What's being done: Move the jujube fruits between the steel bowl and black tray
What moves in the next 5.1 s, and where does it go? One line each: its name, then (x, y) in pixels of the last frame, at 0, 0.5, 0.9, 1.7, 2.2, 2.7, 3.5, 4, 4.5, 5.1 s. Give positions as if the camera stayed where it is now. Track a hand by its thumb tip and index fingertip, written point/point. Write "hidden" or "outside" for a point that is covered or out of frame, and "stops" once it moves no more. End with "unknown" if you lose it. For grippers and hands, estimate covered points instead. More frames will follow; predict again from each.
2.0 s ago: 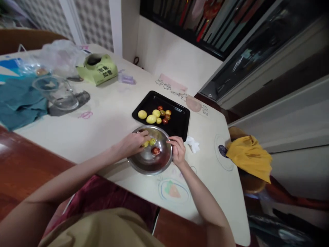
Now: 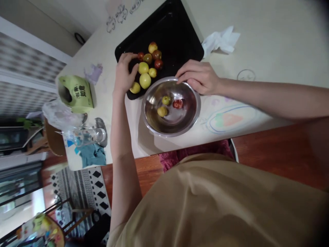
red jujube: (141, 56) (141, 57) (131, 54) (168, 110) (171, 112) stops
dark red jujube: (158, 64) (158, 64) (158, 64) (158, 64) (158, 64) (158, 64) (158, 64) (158, 64) (163, 65) (172, 97)
left hand: (144, 64)/(138, 57) (152, 52)/(145, 56) (140, 57)/(134, 48) (170, 112)/(173, 107) (171, 116)/(174, 109) (171, 117)/(175, 109) (165, 103)/(164, 99) (164, 104)/(166, 104) (163, 104)/(165, 102) (151, 112)/(161, 114)
right hand: (186, 86)/(177, 87) (185, 84)/(176, 87) (187, 84)/(178, 86) (188, 83)/(178, 86) (188, 81)/(176, 86) (188, 80)/(177, 86) (185, 77)/(174, 81) (158, 65)/(152, 66) (164, 71)/(161, 70) (173, 102)/(168, 104)

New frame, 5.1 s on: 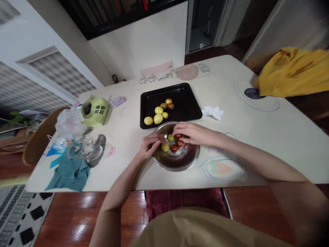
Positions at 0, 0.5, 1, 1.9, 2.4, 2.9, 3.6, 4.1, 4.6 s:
small yellow jujube: (165, 115) (165, 115) (165, 115) (165, 115) (165, 115) (170, 118) (169, 119) (169, 120) (177, 115)
right hand: (178, 140)/(174, 140) (179, 139)/(175, 141) (178, 133)/(170, 135) (177, 116)/(165, 113) (172, 117)/(162, 114) (174, 120)/(167, 119) (180, 113)/(172, 114) (172, 120)/(165, 123) (177, 117)/(170, 114)

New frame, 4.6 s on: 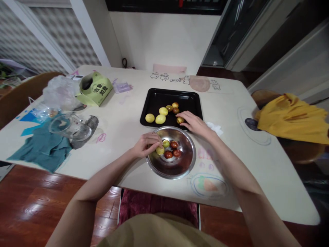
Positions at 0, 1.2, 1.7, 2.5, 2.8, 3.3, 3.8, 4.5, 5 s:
small yellow jujube: (180, 120) (166, 159) (164, 157) stops
brown jujube: (176, 110) (176, 110) (176, 110) (176, 110) (177, 113) (179, 121) (172, 158) stops
left hand: (160, 144)/(163, 150) (160, 143)/(162, 150) (160, 144)/(162, 150) (171, 115)/(179, 112) (173, 112)/(179, 112) (178, 125)/(183, 119) (171, 163)/(177, 157) (171, 160)/(174, 154) (166, 149)/(168, 149)
right hand: (179, 123)/(174, 118) (167, 161)/(161, 161) (177, 138)/(172, 139) (182, 129)/(177, 126) (182, 128)/(177, 127) (182, 128)/(177, 127) (183, 128)/(177, 128) (183, 128)/(178, 128) (185, 123)/(180, 122)

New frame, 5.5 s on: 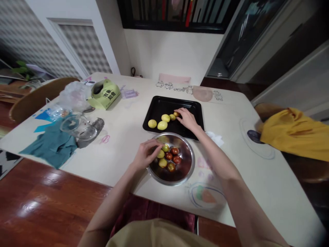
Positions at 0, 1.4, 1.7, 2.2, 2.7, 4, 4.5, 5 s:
yellow and red jujube: (176, 114) (181, 154) (180, 153) stops
olive yellow jujube: (172, 117) (172, 117) (172, 117) (172, 117) (172, 117) (182, 147) (179, 167) (176, 169)
left hand: (162, 147)/(165, 149) (162, 155)/(166, 157) stops
right hand: (177, 118)/(174, 112) (183, 156)/(176, 155) (184, 155)/(175, 154) (181, 156)/(173, 152) (180, 148)/(175, 145) (182, 152)/(180, 146) (180, 170)/(173, 168) (175, 167)/(172, 169)

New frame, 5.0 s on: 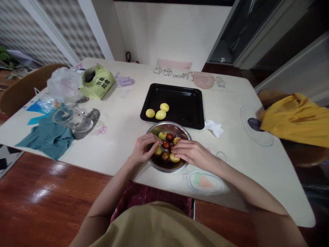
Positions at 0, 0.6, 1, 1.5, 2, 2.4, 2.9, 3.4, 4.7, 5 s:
large yellow fruit: (150, 113) (150, 113) (150, 113) (151, 113) (157, 119) (165, 136) (165, 139) (163, 138) stops
left hand: (159, 144)/(163, 146) (158, 142)/(161, 144) (154, 116)/(156, 110) (154, 115)/(152, 108) (162, 126)/(159, 113) (168, 147)/(170, 133) (167, 149)/(172, 135) (167, 148)/(172, 135) (165, 132)/(170, 134) (166, 134)/(170, 136)
right hand: (173, 156)/(170, 158) (187, 150)/(174, 144) (187, 149)/(174, 145) (187, 150)/(174, 145) (187, 151)/(174, 145) (188, 151)/(174, 145) (188, 150)/(174, 145) (188, 150)/(174, 145) (169, 112)/(167, 103) (169, 113)/(167, 105)

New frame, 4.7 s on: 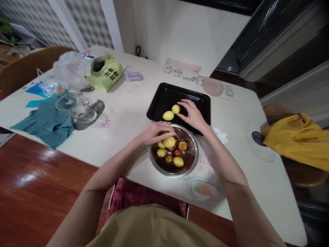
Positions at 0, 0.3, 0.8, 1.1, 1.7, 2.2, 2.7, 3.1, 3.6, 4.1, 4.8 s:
large yellow fruit: (176, 109) (177, 110) (182, 113) (185, 130) (181, 144) (182, 147) stops
large yellow fruit: (168, 116) (168, 116) (168, 116) (168, 116) (168, 116) (168, 116) (168, 116) (168, 116) (180, 116) (170, 157) (170, 155)
right hand: (177, 114)/(176, 104) (176, 115)/(175, 107) (180, 118)/(181, 109) (183, 136)/(184, 126) (177, 153)/(178, 141) (180, 153)/(179, 143) (181, 155)/(178, 139) (174, 119)/(168, 111) (178, 120)/(177, 112) (171, 164)/(163, 158) (171, 163)/(163, 152)

